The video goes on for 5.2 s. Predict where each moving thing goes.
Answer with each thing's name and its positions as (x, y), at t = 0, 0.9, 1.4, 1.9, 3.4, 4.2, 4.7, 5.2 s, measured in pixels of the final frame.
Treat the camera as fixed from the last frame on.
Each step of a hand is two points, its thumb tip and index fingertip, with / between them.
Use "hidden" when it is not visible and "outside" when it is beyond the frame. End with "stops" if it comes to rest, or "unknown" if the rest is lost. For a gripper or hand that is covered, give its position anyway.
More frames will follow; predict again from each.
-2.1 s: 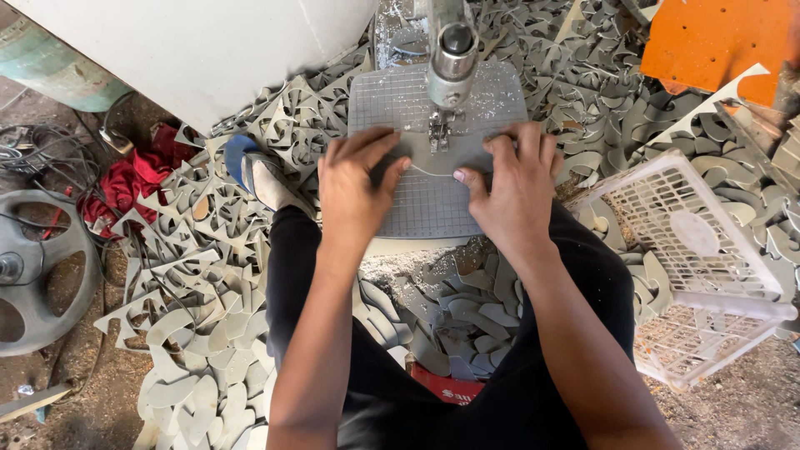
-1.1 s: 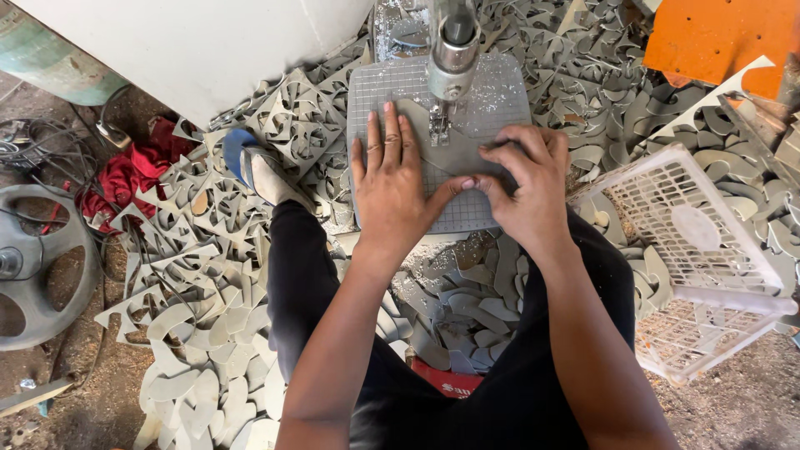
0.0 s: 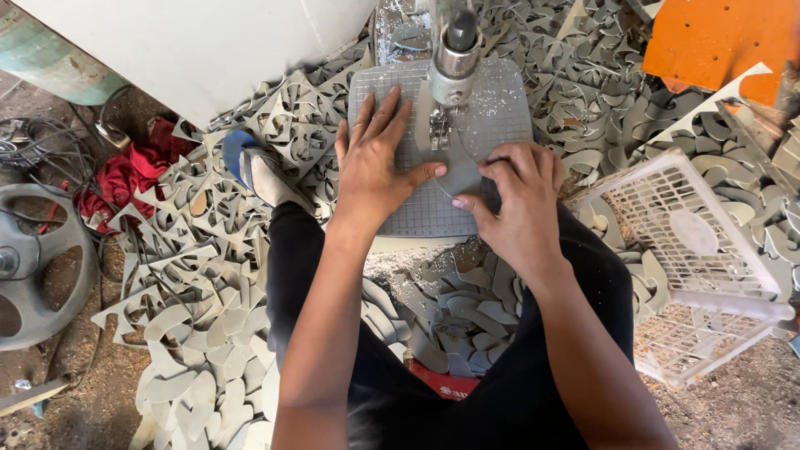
curved grey sheet piece: (448, 153) (449, 161) (442, 160) (442, 156) (435, 155) (432, 150) (432, 145) (430, 140)
left hand: (444, 179)/(406, 102) (439, 186)/(421, 142) (428, 176)/(421, 134) (423, 167)/(423, 127) (447, 187)/(417, 132) (433, 183)/(417, 131) (432, 174)/(417, 127) (430, 167)/(422, 137)
right hand: (457, 204)/(482, 175) (443, 200)/(478, 163) (426, 199)/(464, 126) (421, 190)/(465, 127) (476, 162)/(465, 135) (475, 165)/(466, 132) stops

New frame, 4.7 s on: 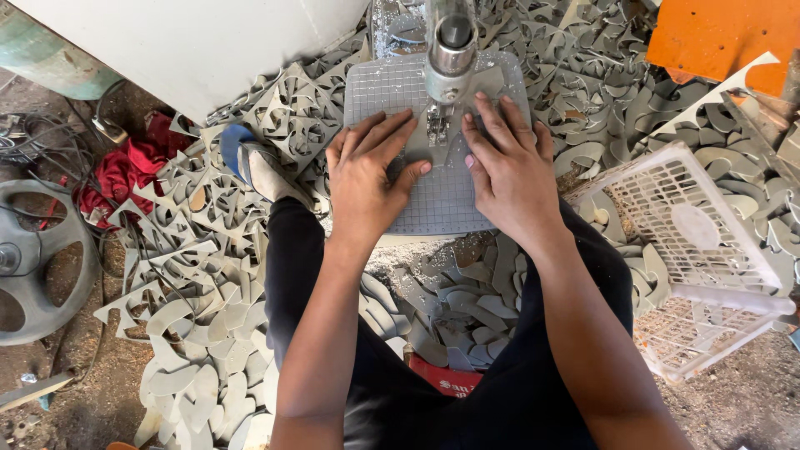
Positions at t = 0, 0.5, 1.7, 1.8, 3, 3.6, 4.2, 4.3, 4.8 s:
curved grey sheet piece: (430, 140) (428, 135) (427, 123) (427, 122) (358, 122) (574, 230) hidden hidden hidden
left hand: (430, 170)/(414, 122) (428, 163)/(420, 132) (423, 145)/(417, 115) (423, 144)/(418, 112) (410, 194)/(391, 165) (429, 237)/(437, 228) (451, 297)/(453, 280) (436, 288)/(440, 263) (421, 301)/(421, 284)
right hand: (474, 160)/(466, 124) (474, 157)/(468, 123) (474, 154)/(472, 117) (473, 152)/(473, 115) (592, 124)/(623, 93) (613, 292)/(609, 278) (495, 153)/(500, 119) (495, 147)/(499, 115) (496, 155)/(500, 123)

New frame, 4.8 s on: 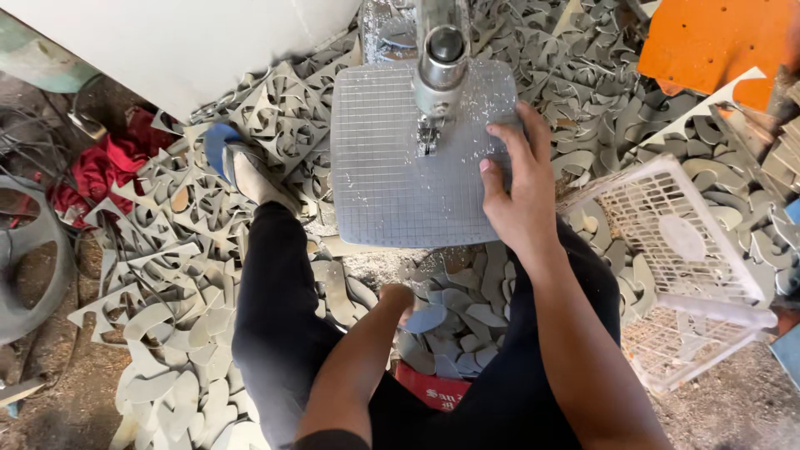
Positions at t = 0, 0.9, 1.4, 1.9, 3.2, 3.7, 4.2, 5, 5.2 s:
curved grey sheet piece: (425, 318) (442, 184) (443, 187) (439, 178) (441, 163) stops
left hand: (409, 308)/(409, 291) (408, 189)/(388, 177) (406, 189)/(389, 172) (417, 206)/(401, 167) (419, 191)/(403, 152) (413, 184)/(401, 142) (405, 172)/(391, 130) (445, 183)/(386, 122) (455, 189)/(388, 120)
right hand: (487, 164)/(491, 132) (483, 198)/(503, 161) (482, 187)/(495, 150) (463, 201)/(485, 149) (465, 178)/(480, 134) (459, 180)/(485, 148) (447, 183)/(481, 165) (466, 188)/(480, 163) (464, 187)/(481, 142)

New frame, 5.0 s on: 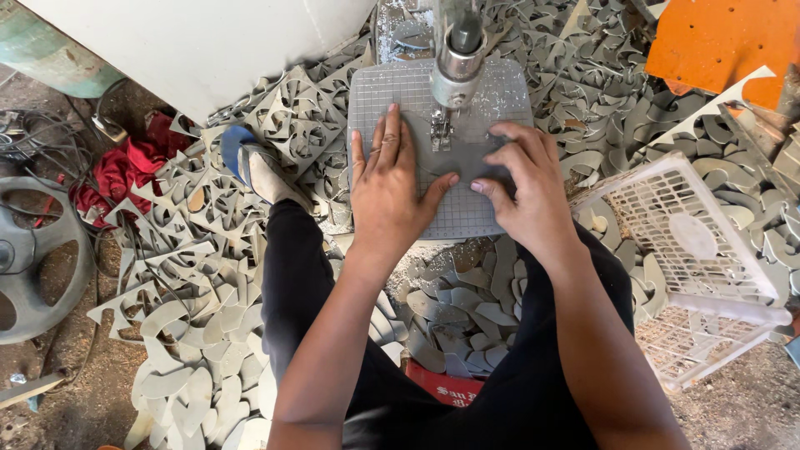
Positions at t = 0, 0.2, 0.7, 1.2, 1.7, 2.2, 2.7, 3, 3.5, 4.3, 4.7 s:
left hand: (457, 179)/(399, 121) (466, 185)/(401, 118) (465, 182)/(403, 104) (456, 175)/(411, 100) (450, 173)/(423, 103) (442, 164)/(428, 105) (443, 192)/(418, 125) (430, 186)/(420, 125) (431, 178)/(421, 135) (446, 195)/(423, 135) (442, 188)/(422, 131)
right hand: (477, 185)/(491, 160) (475, 184)/(492, 139) (465, 188)/(493, 155) (455, 191)/(488, 162) (446, 192)/(484, 164) (455, 203)/(484, 172) (444, 205)/(480, 162) (439, 204)/(478, 131) (428, 201)/(470, 132) (441, 220)/(475, 126) (437, 207)/(476, 126)

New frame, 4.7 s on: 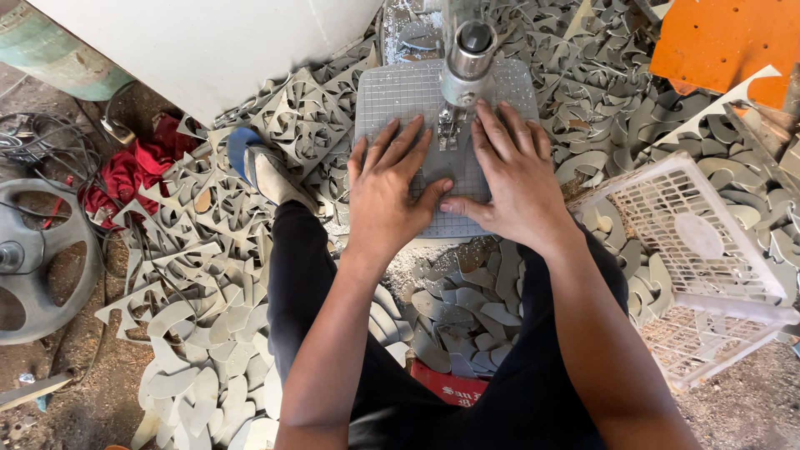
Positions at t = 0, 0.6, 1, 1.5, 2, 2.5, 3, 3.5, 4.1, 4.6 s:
curved grey sheet piece: (450, 160) (442, 155) (438, 150) (435, 146) (434, 140) (434, 135) (434, 130) (433, 124) (435, 116) (430, 98)
left hand: (449, 188)/(429, 131) (446, 181)/(426, 132) (443, 177)/(423, 132) (440, 171)/(419, 130) (439, 167)/(420, 129) (439, 164)/(419, 127) (435, 158)/(422, 123) (435, 151)/(421, 117) (436, 143)/(425, 100) (418, 119)/(415, 99)
right hand: (444, 207)/(482, 126) (448, 199)/(479, 131) (449, 196)/(477, 131) (450, 192)/(476, 129) (451, 187)/(478, 128) (451, 184)/(479, 127) (453, 182)/(481, 127) (453, 180)/(481, 126) (454, 178)/(484, 126) (476, 157)/(485, 126)

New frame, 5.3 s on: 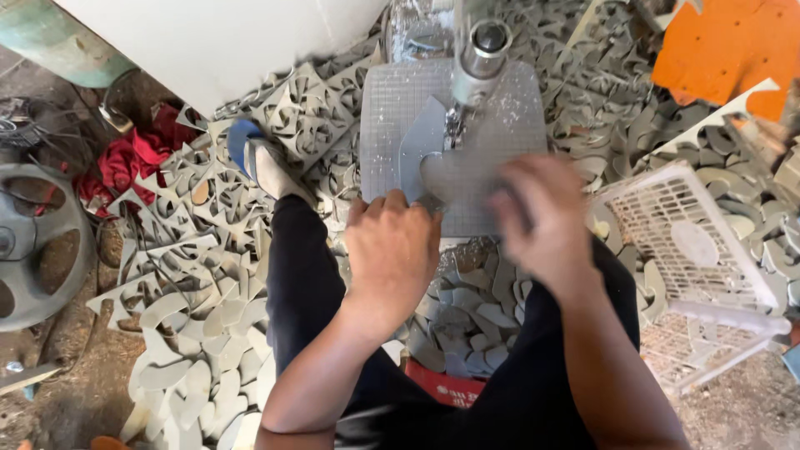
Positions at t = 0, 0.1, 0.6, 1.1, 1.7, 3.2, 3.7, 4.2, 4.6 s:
curved grey sheet piece: (421, 148) (421, 160) (561, 230) hidden hidden hidden hidden hidden hidden
curved grey sheet piece: hidden hidden hidden hidden hidden (521, 197) (477, 187) (465, 186) (469, 165)
left hand: (435, 218)/(416, 229) (434, 227)/(421, 241) (424, 218)/(424, 214) (482, 333)/(477, 319) (429, 305)/(432, 294) (456, 192)/(453, 179) (454, 204)/(450, 190) (436, 219)/(428, 177) (439, 196)/(430, 167)
right hand: (510, 199)/(515, 167) (457, 248)/(451, 202) (597, 300)/(584, 255) (577, 217)/(600, 175) (509, 164)/(533, 124) (536, 213)/(540, 188) (474, 230)/(477, 189) (490, 209)/(502, 194) (485, 189)/(509, 181)

